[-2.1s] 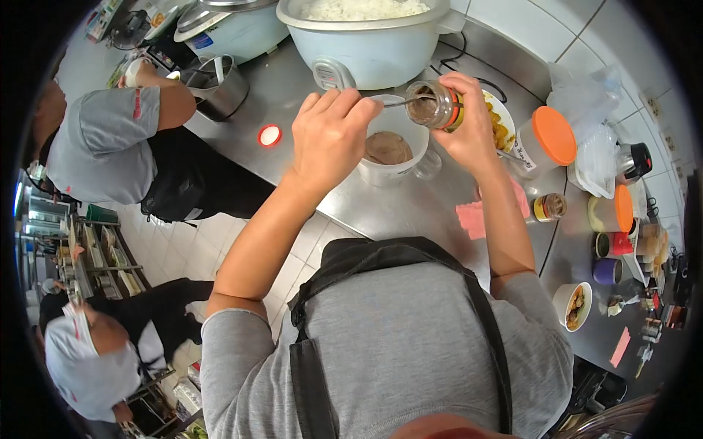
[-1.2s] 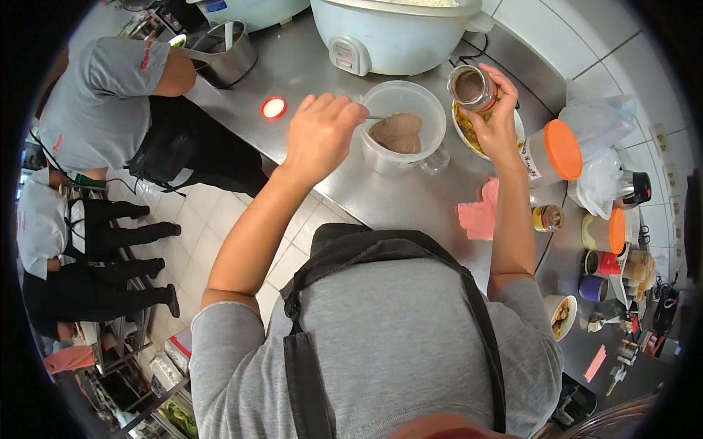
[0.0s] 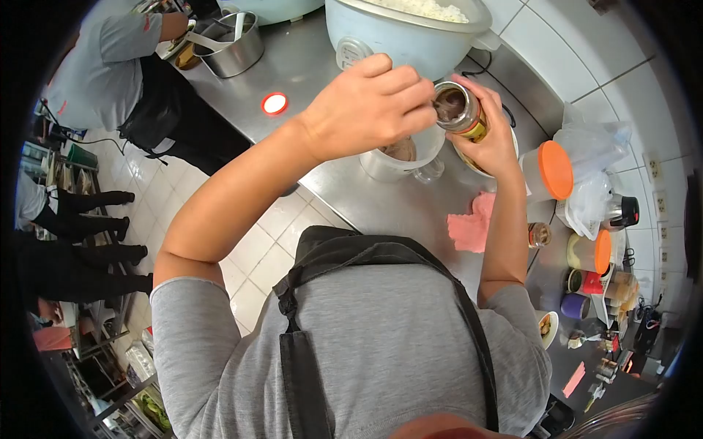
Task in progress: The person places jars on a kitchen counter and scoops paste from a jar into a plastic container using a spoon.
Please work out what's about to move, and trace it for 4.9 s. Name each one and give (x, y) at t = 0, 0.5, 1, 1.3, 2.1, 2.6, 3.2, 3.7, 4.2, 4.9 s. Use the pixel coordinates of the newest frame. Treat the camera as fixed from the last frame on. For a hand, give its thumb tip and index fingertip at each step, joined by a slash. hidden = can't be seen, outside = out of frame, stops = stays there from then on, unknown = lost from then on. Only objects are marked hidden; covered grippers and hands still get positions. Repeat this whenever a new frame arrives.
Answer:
glass paste jar with yellow label: (459, 111) (451, 104) (450, 100) (444, 98) (440, 102) (426, 106) stops
metal spoon: (442, 105) (429, 98) (423, 100) (423, 89) (402, 104) (394, 94) (376, 107) (378, 116) (382, 113) (377, 110)
left hand: (405, 113)/(418, 108) (387, 97)/(405, 94) (384, 114)/(395, 101) (389, 99)/(404, 93) (383, 118)/(404, 107) (370, 101)/(377, 94) (342, 116)/(353, 110) (344, 127)/(361, 117) (349, 132)/(369, 120) (344, 115)/(358, 109)
right hand: (450, 133)/(455, 83) (447, 121)/(452, 74) (446, 107)/(457, 77) (439, 113)/(450, 74) (444, 114)/(440, 75) (441, 117)/(417, 81) (440, 114)/(407, 82) (445, 115)/(410, 83) (445, 116)/(407, 81) (449, 111)/(412, 82)

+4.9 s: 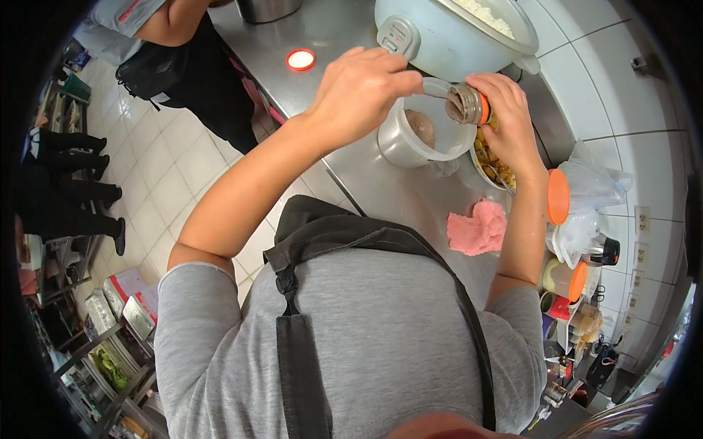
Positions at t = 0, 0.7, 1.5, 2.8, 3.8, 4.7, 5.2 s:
glass paste jar with yellow label: (469, 105) (473, 102) (469, 107) (537, 157) (513, 135) (514, 113) (512, 111)
metal spoon: (435, 95) (432, 95) (432, 96) (431, 99) (512, 136) (514, 111) hidden
left hand: (399, 89)/(416, 87) (390, 95)/(411, 93) (399, 89)/(408, 87) (386, 104)/(396, 100) (469, 139)/(490, 132) (478, 118)/(493, 112) (465, 111)/(477, 104)
right hand: (490, 118)/(470, 80) (485, 116)/(475, 77) (483, 121)/(469, 83) (547, 159)/(547, 146) (482, 131)/(539, 133) (492, 128)/(522, 92) (498, 127)/(520, 88)

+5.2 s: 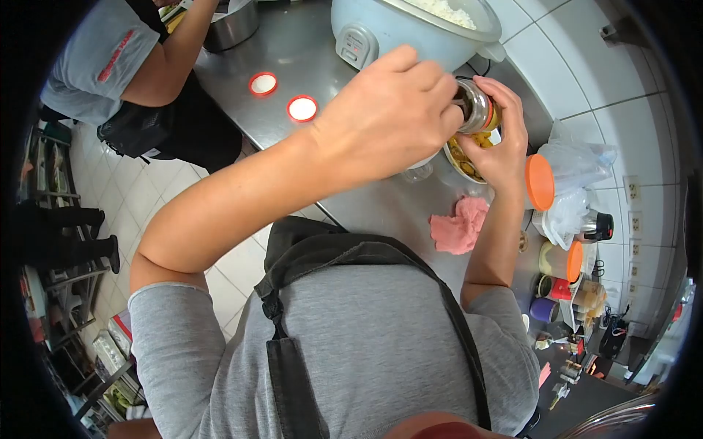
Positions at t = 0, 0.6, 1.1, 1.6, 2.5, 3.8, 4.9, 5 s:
glass paste jar with yellow label: (475, 109) (487, 105) (486, 106) (492, 104) (523, 111) (488, 100) (454, 88) (448, 88)
metal spoon: hidden hidden hidden hidden hidden (469, 98) (428, 77) (425, 85)
left hand: (421, 120)/(432, 111) (445, 116)/(457, 104) (436, 119)/(446, 108) (434, 124)/(443, 116) (487, 157)/(495, 131) (416, 111)/(441, 100) (392, 74)/(402, 72) (399, 73)/(408, 71)
right hand: (464, 126)/(480, 83) (457, 120)/(502, 86) (460, 119)/(500, 87) (459, 110)/(515, 89) (466, 95)/(543, 124) (465, 97)/(509, 74) (463, 102)/(450, 64) (457, 102)/(449, 60)

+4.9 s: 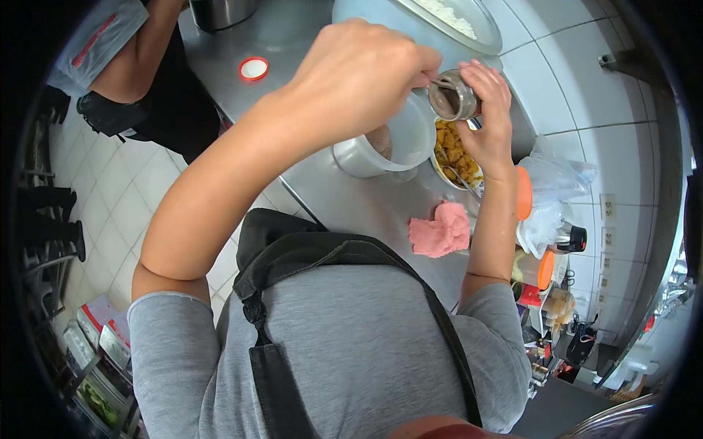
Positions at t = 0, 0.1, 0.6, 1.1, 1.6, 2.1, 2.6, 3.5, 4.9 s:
glass paste jar with yellow label: (456, 97) (451, 96) (445, 95) (439, 95) (436, 96) (426, 97) (423, 102) (450, 115) (455, 138)
metal spoon: (438, 83) (434, 91) (425, 87) (416, 82) (404, 84) (408, 99) (383, 95) (410, 103) (414, 115)
left hand: (402, 74)/(413, 74) (410, 74)/(418, 74) (387, 104)/(408, 81) (384, 75)/(400, 69) (377, 76)/(384, 71) (383, 89)/(398, 83) (343, 94)/(357, 89) (349, 106)/(370, 100) (404, 106)/(396, 106)
right hand: (460, 111)/(458, 73) (456, 110)/(459, 69) (450, 111)/(444, 65) (448, 112)/(439, 66) (448, 109)/(434, 74) (440, 109)/(427, 69) (434, 113)/(424, 77) (448, 130)/(460, 92) (445, 161)/(457, 105)

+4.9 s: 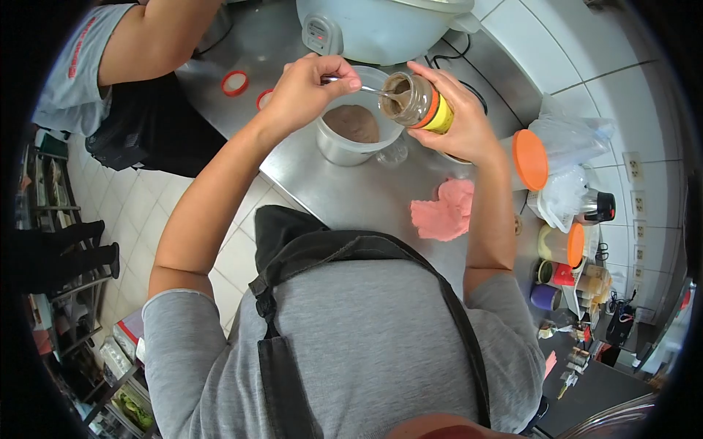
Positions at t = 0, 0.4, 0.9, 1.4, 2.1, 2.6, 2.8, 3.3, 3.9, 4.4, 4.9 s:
glass paste jar with yellow label: (417, 103) (437, 108) (430, 103) (413, 88) (398, 74) (412, 97) (415, 101) (407, 94) (391, 93) (396, 88) (395, 83)
metal spoon: (371, 90) (384, 90) (374, 92) (355, 82) (349, 64) (373, 98) (368, 101) (359, 102) (346, 100) (346, 100) (344, 95)
left hand: (357, 83)/(351, 86) (352, 79)/(350, 80) (352, 84)/(350, 89) (338, 83)/(337, 89) (329, 71)/(326, 78) (347, 96)/(344, 101) (337, 99)/(333, 106) (333, 102)/(331, 106) (325, 99)/(322, 102) stops
right hand: (414, 131)/(408, 66) (428, 136)/(433, 73) (422, 125)/(435, 68) (401, 115)/(417, 61) (401, 102)/(420, 41) (412, 118)/(432, 73) (412, 117)/(435, 73) (418, 114)/(426, 65) (406, 113)/(409, 69) (397, 98)/(412, 57) (403, 104)/(412, 53)

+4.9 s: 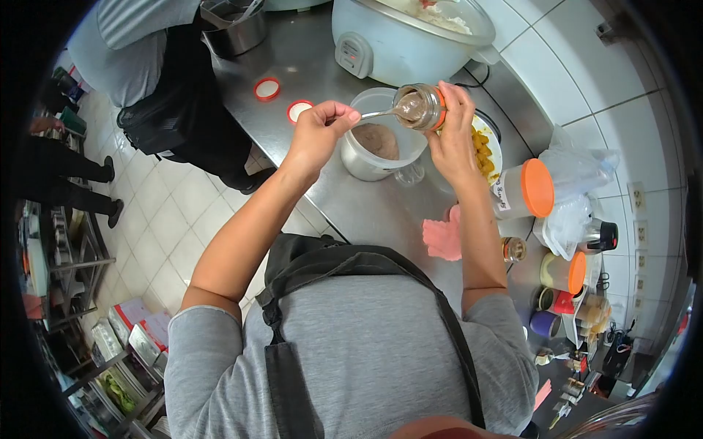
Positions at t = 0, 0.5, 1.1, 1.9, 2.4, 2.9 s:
glass paste jar with yellow label: (422, 108) (427, 114) (430, 113) (479, 116) (494, 206) (462, 288)
metal spoon: (379, 113) (379, 116) (385, 114) (401, 137) (412, 155) (412, 155)
left hand: (358, 113)/(358, 118) (360, 112)/(359, 118) (367, 111)/(366, 117) (351, 123)/(361, 114) (353, 131)/(367, 117) (325, 184)/(341, 182)
right hand: (426, 127)/(439, 82) (427, 126)/(445, 92) (428, 117)/(445, 90) (448, 128)/(491, 105) (461, 203)/(502, 198) (440, 279)/(474, 297)

